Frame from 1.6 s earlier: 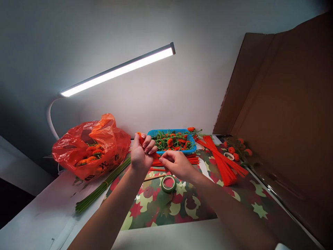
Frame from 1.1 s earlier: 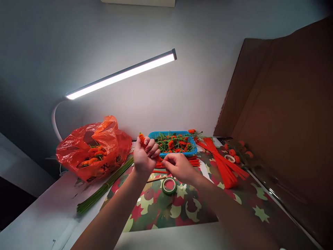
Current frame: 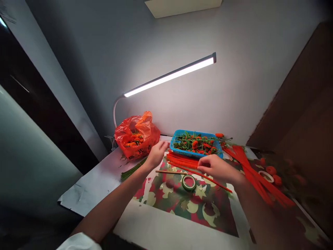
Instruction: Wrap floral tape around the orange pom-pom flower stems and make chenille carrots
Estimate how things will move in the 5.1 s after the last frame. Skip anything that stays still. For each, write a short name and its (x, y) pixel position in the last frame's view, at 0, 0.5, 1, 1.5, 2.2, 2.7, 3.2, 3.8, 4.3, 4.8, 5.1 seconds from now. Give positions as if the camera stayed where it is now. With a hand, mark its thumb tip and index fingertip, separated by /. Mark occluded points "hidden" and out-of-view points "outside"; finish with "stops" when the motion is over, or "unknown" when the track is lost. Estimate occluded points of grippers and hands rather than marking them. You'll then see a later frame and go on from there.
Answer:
orange chenille carrot with green stem: (184, 158) (189, 197) stops
bundle of green pipe cleaners: (133, 169) (146, 161) (143, 196) (144, 194) (156, 179) (134, 179) (150, 167) stops
small bunch of green pipe cleaners: hidden hidden hidden (177, 190) (209, 159) (195, 169) (203, 160) (196, 159) (191, 159) (196, 155) (194, 156)
bundle of orange pipe cleaners: (186, 162) (186, 162) (186, 162) (186, 162) (186, 162) (186, 162) (186, 162) (194, 169) (194, 171) (197, 161) (195, 161)
left hand: (167, 146)/(169, 147) (138, 168)/(139, 167) (139, 205)/(141, 208) (146, 208)/(146, 210) (149, 202)/(145, 211) (129, 184)/(128, 188) (181, 169)/(186, 165) (182, 169)/(184, 166) (181, 169)/(185, 170) (183, 161)/(189, 158) (182, 158)/(182, 161)
right hand: (197, 168)/(200, 174) (193, 173)/(194, 174) (149, 201)/(150, 194) (154, 198)/(153, 195) (193, 150)/(188, 153) (204, 166)/(203, 169) (205, 164)/(203, 163) (199, 162)/(195, 160) (191, 163)/(191, 159) (200, 163)/(196, 159) (199, 166)/(197, 162)

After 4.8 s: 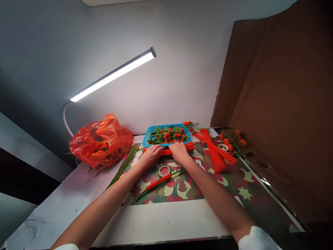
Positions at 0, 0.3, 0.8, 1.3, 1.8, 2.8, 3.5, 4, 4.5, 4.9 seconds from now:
bundle of green pipe cleaners: (121, 171) (121, 171) (121, 171) (116, 177) (107, 175) (132, 165) (117, 175) (112, 180) stops
few green pipe cleaners: hidden hidden hidden hidden hidden (152, 158) (195, 118) (171, 144) (165, 144) (170, 145)
left hand: (158, 155)/(163, 151) (157, 153)/(157, 155) (155, 157)/(161, 156) (117, 179)/(116, 180) (112, 178)/(108, 181) (137, 174)/(133, 181) (116, 177)/(114, 174) (159, 158)/(165, 150) (166, 147)/(168, 149) (137, 148)/(139, 157)
right hand: (173, 152)/(170, 150) (172, 155)/(170, 152) (172, 161)/(171, 154) (167, 162)/(167, 156) (153, 171)/(152, 167) (154, 147)/(159, 153) (189, 120)/(188, 126) (181, 146)/(178, 148) (162, 145)/(167, 152) (163, 144)/(162, 150)

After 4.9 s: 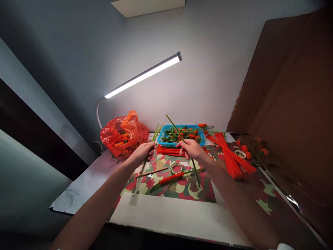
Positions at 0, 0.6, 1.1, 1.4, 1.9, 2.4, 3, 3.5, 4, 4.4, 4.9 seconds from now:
small bunch of green pipe cleaners: (180, 147) (180, 147) (180, 147) (176, 151) (178, 152) (175, 152) (173, 152) (174, 152) (179, 152) (176, 150) (179, 151)
few green pipe cleaners: (185, 144) (186, 135) (183, 144) (178, 149) hidden hidden hidden hidden hidden hidden hidden
bundle of orange pipe cleaners: (178, 151) (178, 151) (183, 152) (181, 156) (181, 157) (176, 158) (170, 157) (167, 158) (169, 155) (171, 157) (177, 165)
left hand: (154, 143)/(154, 151) (159, 158)/(162, 156) (174, 156)/(177, 152) (171, 161)/(176, 156) (169, 159)/(174, 156) (170, 160)/(175, 157) (171, 160)/(177, 157) (172, 162)/(177, 161) (170, 162)/(175, 162) (170, 160)/(174, 155) (170, 159)/(172, 153)
right hand: (178, 142)/(177, 147) (190, 135)/(190, 140) (190, 145)/(187, 146) (182, 150)/(179, 150) (184, 152)/(182, 153) (181, 153)/(179, 153) (176, 154)/(175, 153) (170, 153)/(170, 152) (162, 150)/(163, 151) (195, 154)/(194, 156) (200, 153)/(196, 154)

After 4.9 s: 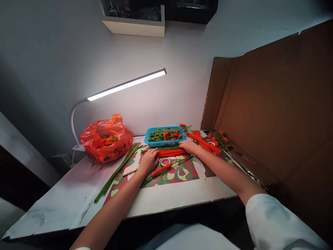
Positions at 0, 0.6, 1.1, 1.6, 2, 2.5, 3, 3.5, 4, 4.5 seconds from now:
left hand: (158, 156)/(159, 151) (145, 150)/(147, 148) (150, 158)/(155, 153) (145, 146)/(147, 144) (155, 158)/(154, 153) (153, 153)/(154, 151) (146, 150)/(147, 146) (152, 154)/(153, 153) (146, 142)/(144, 140) (148, 142)/(146, 141)
right hand: (183, 147)/(180, 149) (184, 142)/(185, 140) (183, 154)/(178, 148) (182, 144)/(180, 141) (178, 152)/(175, 149) (177, 146)/(174, 146) (179, 148)/(178, 148) (179, 151)/(176, 151) (187, 138)/(188, 137) (186, 137)/(186, 135)

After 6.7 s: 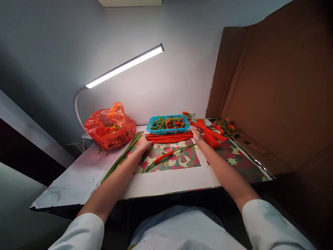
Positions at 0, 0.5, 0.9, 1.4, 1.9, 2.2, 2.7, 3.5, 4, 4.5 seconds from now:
orange chenille carrot with green stem: (163, 157) (163, 157) (163, 157) (164, 155) (167, 146) (168, 146) (169, 144) (172, 141) (173, 145) (169, 146)
left hand: (152, 143)/(149, 135) (152, 141)/(152, 138) (152, 140)/(153, 134) (153, 161)/(151, 163) (167, 145)/(165, 147) (140, 134)/(141, 139) (134, 135)/(120, 130) (168, 155)/(167, 152) (166, 150)/(166, 153) (165, 147)/(165, 146)
right hand: (190, 127)/(189, 127) (188, 137)/(185, 134) (189, 136)/(184, 132) (175, 149)/(175, 150) (176, 145)/(175, 146) (180, 143)/(179, 145) (181, 142)/(181, 144) (188, 135)/(186, 137) (182, 143)/(181, 142) (171, 147)/(173, 151)

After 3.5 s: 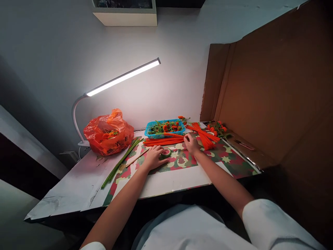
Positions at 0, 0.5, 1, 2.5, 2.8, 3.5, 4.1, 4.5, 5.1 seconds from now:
green floral tape roll: (165, 153) (162, 152) (168, 151) (169, 147) (168, 147) (168, 151) (169, 156) (172, 153) (172, 152)
left hand: (166, 157)/(166, 154) (165, 152)/(164, 155) (163, 150)/(164, 149) unknown
right hand: (184, 138)/(183, 139) (179, 145)/(178, 144) (169, 149)/(171, 153) (168, 151)/(170, 151) (168, 151)/(170, 151) (168, 151)/(170, 152) (167, 153)/(165, 150) (169, 150)/(168, 151) (168, 152)/(170, 154)

